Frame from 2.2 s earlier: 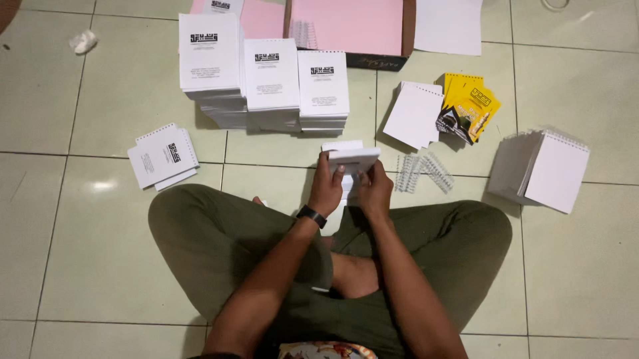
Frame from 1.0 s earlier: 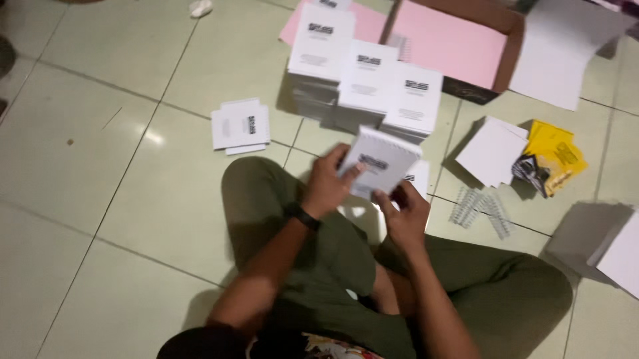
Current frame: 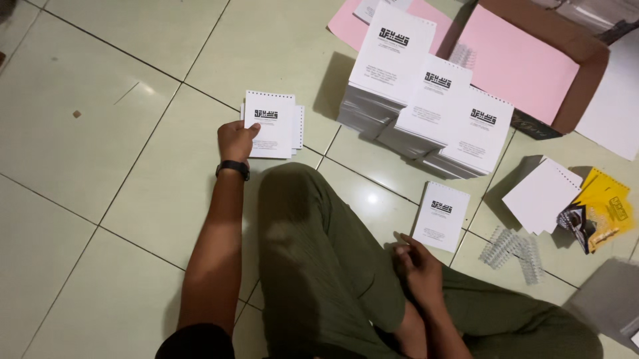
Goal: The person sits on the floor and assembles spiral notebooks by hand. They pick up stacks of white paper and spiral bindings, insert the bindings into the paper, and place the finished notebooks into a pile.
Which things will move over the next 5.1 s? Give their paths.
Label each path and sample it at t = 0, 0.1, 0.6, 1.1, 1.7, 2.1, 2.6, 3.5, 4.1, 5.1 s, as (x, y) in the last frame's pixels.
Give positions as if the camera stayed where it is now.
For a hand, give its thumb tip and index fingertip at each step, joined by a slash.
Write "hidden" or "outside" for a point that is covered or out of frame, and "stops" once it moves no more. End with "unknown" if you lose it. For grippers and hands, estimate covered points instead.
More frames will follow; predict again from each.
white punched paper bundle: (441, 215) (441, 215) (441, 215) (441, 215) (443, 219) (470, 218) (463, 216) (425, 189) (276, 122) (283, 121)
left hand: (258, 126)/(261, 127) (259, 125)/(262, 125) (262, 125)/(259, 125) (358, 165)/(360, 166) (436, 231)/(418, 200) (460, 216)/(465, 199) (453, 215)/(453, 202) (393, 190)/(394, 172) (273, 114)/(275, 107) (285, 116)/(286, 101)
right hand: (400, 249)/(400, 236) (397, 249)/(397, 236) (399, 253)/(399, 238) (459, 228)/(462, 231) (451, 232)/(459, 220) (479, 234)/(489, 225) (468, 230)/(475, 226) (442, 242)/(458, 219) (416, 238)/(416, 224) (430, 235)/(424, 225)

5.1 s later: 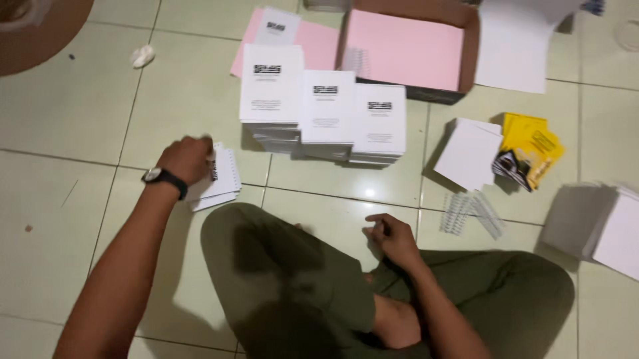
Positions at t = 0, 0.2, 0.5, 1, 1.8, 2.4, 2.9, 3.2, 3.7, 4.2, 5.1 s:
left hand: (207, 167)/(204, 154) (272, 196)/(271, 194) (366, 166)/(390, 133) (389, 149)/(406, 139) (390, 140)/(410, 134) (391, 141)/(408, 133) (394, 144)/(408, 133) stops
right hand: (376, 228)/(368, 220) (397, 209)/(396, 195) (407, 174)/(417, 143) (403, 186)/(408, 166) (402, 188)/(403, 173) (399, 188)/(397, 175) (400, 189)/(397, 176) stops

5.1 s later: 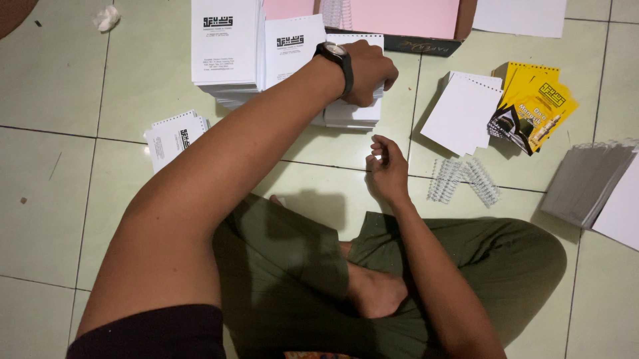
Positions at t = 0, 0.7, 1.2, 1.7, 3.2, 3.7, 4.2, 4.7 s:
right hand: (374, 158)/(374, 138) (375, 159)/(374, 138) (375, 157)/(374, 138) (390, 104)/(393, 92) (382, 109)/(378, 101) (377, 111)/(385, 97) (375, 113)/(384, 97) (376, 104)/(381, 105)

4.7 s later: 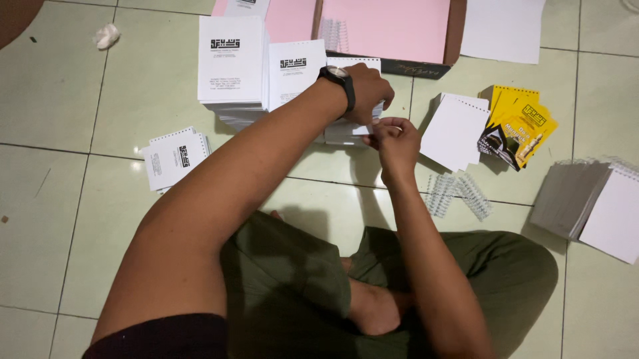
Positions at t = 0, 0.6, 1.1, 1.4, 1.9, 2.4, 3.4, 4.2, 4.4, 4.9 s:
white punched paper bundle: (353, 92) (355, 91) (351, 93) (355, 89) (360, 175) (371, 170) (384, 172) (404, 242) (378, 199) (364, 192)
left hand: (376, 125)/(380, 110) (366, 123)/(380, 97) (340, 120)/(347, 88) (340, 138)/(328, 108) (353, 174)/(339, 148) (361, 178)/(350, 147) (361, 181)/(362, 165) (365, 247)/(377, 230) (367, 199)/(361, 180) (363, 221)/(364, 196)
right hand: (375, 124)/(380, 124) (401, 109)/(401, 112) (371, 104)/(378, 103) (377, 99)/(385, 102) (378, 195)/(386, 172) (381, 182)/(381, 175) (392, 184)/(391, 174) (399, 242)/(417, 220) (388, 216)/(396, 203) (372, 197)/(373, 200)

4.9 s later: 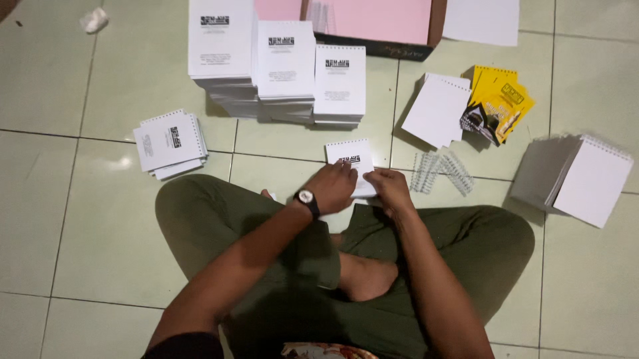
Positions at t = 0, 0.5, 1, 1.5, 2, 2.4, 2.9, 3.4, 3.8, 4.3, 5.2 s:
left hand: (352, 198)/(352, 173) (349, 178)/(347, 173) (354, 175)/(348, 171) (356, 174)/(349, 173) (354, 176)/(351, 168) (355, 176)/(353, 169) (353, 177)/(352, 171) (355, 176)/(349, 172) (354, 178)/(352, 174) stops
right hand: (359, 173)/(361, 176) (387, 157)/(370, 176) (384, 164)/(370, 178) (383, 165)/(369, 177) (383, 167)/(369, 177) (381, 167)/(371, 179) (383, 167)/(370, 180) (383, 167)/(371, 179) (383, 167)/(371, 180) (382, 168)/(373, 181) (368, 191)/(375, 181)

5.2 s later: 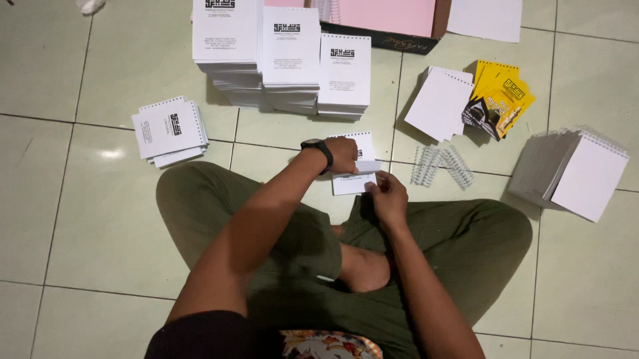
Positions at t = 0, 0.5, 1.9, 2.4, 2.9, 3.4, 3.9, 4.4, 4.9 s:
left hand: (356, 174)/(351, 167) (356, 174)/(352, 167) (352, 182)/(347, 175) (353, 180)/(347, 175) (352, 180)/(346, 178) stops
right hand: (369, 183)/(377, 173) (368, 190)/(376, 173) (384, 184)/(386, 172) (377, 198)/(378, 185) (377, 197)/(373, 197) (368, 187)/(380, 181) (370, 182)/(374, 181) (368, 182)/(375, 183) (374, 179)/(377, 183)

